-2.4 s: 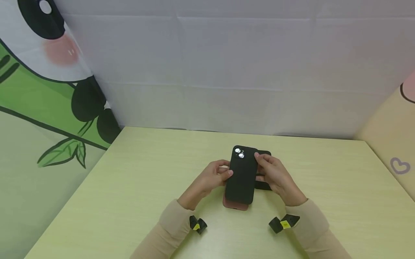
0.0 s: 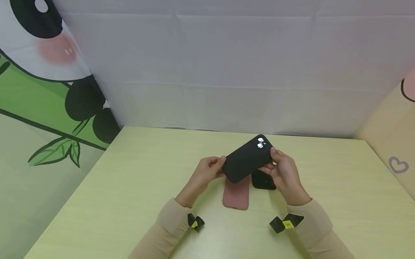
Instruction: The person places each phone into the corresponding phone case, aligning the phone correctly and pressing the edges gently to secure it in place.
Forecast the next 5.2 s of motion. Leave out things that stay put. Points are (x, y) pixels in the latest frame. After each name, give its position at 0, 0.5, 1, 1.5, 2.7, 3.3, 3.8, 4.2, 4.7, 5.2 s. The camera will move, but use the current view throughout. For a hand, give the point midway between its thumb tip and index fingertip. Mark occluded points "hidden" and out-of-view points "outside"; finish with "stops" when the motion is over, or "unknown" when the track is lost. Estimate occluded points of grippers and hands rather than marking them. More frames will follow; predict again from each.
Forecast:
phone in black case: (247, 159) (244, 161) (243, 162) (242, 164) (245, 160) (249, 155) (246, 154) (243, 154) (238, 158) (236, 158)
left hand: (221, 160) (215, 156) (214, 156) (213, 156) (218, 164) (222, 159) (218, 155) (215, 153) (210, 149) (207, 146)
right hand: (262, 147) (255, 146) (253, 147) (253, 151) (258, 146) (263, 143) (261, 146) (258, 146) (250, 154) (247, 159)

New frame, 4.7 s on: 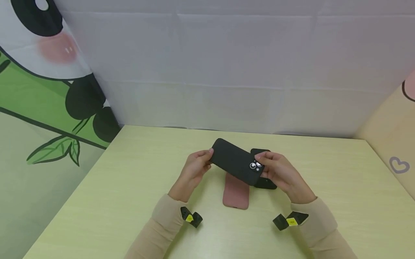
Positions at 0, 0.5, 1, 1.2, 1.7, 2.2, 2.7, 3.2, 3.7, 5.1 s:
phone in black case: (237, 162) (234, 162) (235, 158) (233, 158) (233, 170) (239, 169) (246, 162) (245, 163) (250, 169) (227, 165)
left hand: (208, 152) (206, 148) (214, 155) (214, 155) (214, 160) (221, 163) (233, 179) (230, 177) (231, 182) (212, 179)
right hand: (249, 158) (246, 163) (247, 160) (245, 163) (238, 171) (244, 167) (250, 163) (251, 160) (258, 154) (234, 148)

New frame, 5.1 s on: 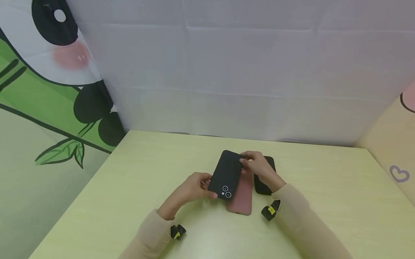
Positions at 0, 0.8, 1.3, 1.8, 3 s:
phone in black case: (226, 175) (214, 174) stops
left hand: (211, 188) (201, 188) (199, 191) stops
right hand: (234, 158) (220, 158) (220, 160) (218, 161) (220, 158)

